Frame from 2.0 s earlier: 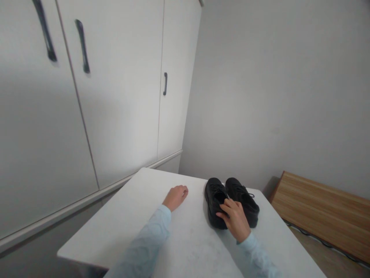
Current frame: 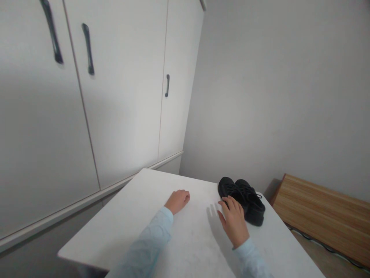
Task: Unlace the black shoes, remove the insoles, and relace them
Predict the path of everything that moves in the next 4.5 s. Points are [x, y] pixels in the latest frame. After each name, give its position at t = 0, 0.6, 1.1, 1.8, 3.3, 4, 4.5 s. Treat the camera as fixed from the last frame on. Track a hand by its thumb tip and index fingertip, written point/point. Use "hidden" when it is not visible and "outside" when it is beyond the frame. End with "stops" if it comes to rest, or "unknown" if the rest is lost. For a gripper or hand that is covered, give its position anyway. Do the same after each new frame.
black shoe: [232, 197] [232, 197] [231, 195] [231, 199] [196, 212] [196, 217] [196, 218]
black shoelace: [231, 189] [231, 189] [231, 188] [232, 189] [199, 200] stops
left hand: [188, 198]/[189, 200] [189, 198]/[189, 201] [189, 199]/[189, 202] [188, 198]/[189, 201] [195, 194]/[199, 190] [196, 195]/[198, 193] [195, 191]/[198, 191]
right hand: [222, 210]/[218, 204] [196, 219]/[192, 218] [228, 199]/[226, 197] [236, 206]/[234, 201] [192, 226]/[190, 224] [201, 202]/[197, 202] [202, 195]/[201, 199]

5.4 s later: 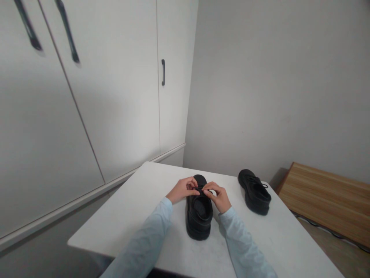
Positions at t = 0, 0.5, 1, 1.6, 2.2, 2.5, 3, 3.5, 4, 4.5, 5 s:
black shoelace: [201, 192] [204, 190] [206, 190] [207, 194] [197, 190] [195, 186] [195, 191] [201, 192] stops
left hand: [200, 194]/[197, 188] [200, 194]/[198, 187] [200, 194]/[198, 188] [199, 187]/[198, 189] [192, 177]/[191, 179] [182, 169]/[182, 172] [188, 173]/[187, 173] [202, 195]/[202, 192] [200, 196]/[202, 193] stops
right hand: [204, 191]/[203, 192] [211, 185]/[210, 190] [223, 181]/[222, 185] [222, 179]/[221, 179] [200, 202]/[199, 186] [201, 200]/[200, 185] [204, 198]/[204, 191] [205, 198]/[204, 192] [204, 199]/[203, 193] [204, 196]/[202, 194] [205, 195]/[202, 194]

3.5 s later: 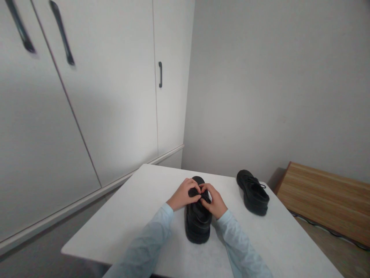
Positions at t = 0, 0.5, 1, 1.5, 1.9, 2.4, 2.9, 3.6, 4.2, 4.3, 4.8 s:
left hand: [200, 196]/[200, 194] [198, 198]/[200, 195] [197, 196]/[199, 195] [197, 196]/[198, 194] [198, 196]/[198, 193] [200, 196]/[198, 194] [198, 197]/[198, 194] [172, 169]/[178, 173] [167, 168]/[172, 172] [174, 169]/[177, 175] [196, 186]/[197, 190]
right hand: [204, 200]/[202, 194] [202, 201]/[201, 194] [202, 197]/[200, 195] [203, 196]/[200, 196] [204, 191]/[205, 193] [207, 189]/[209, 189] [221, 184]/[224, 185] [217, 186]/[217, 185] [206, 187]/[206, 191] [204, 191]/[204, 193] [205, 190]/[205, 192]

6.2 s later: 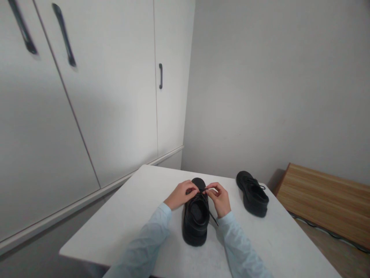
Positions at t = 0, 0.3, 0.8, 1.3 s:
right hand: [206, 190]/[208, 189] [206, 190]/[208, 188] [206, 193]/[208, 189] [205, 198]/[209, 193]

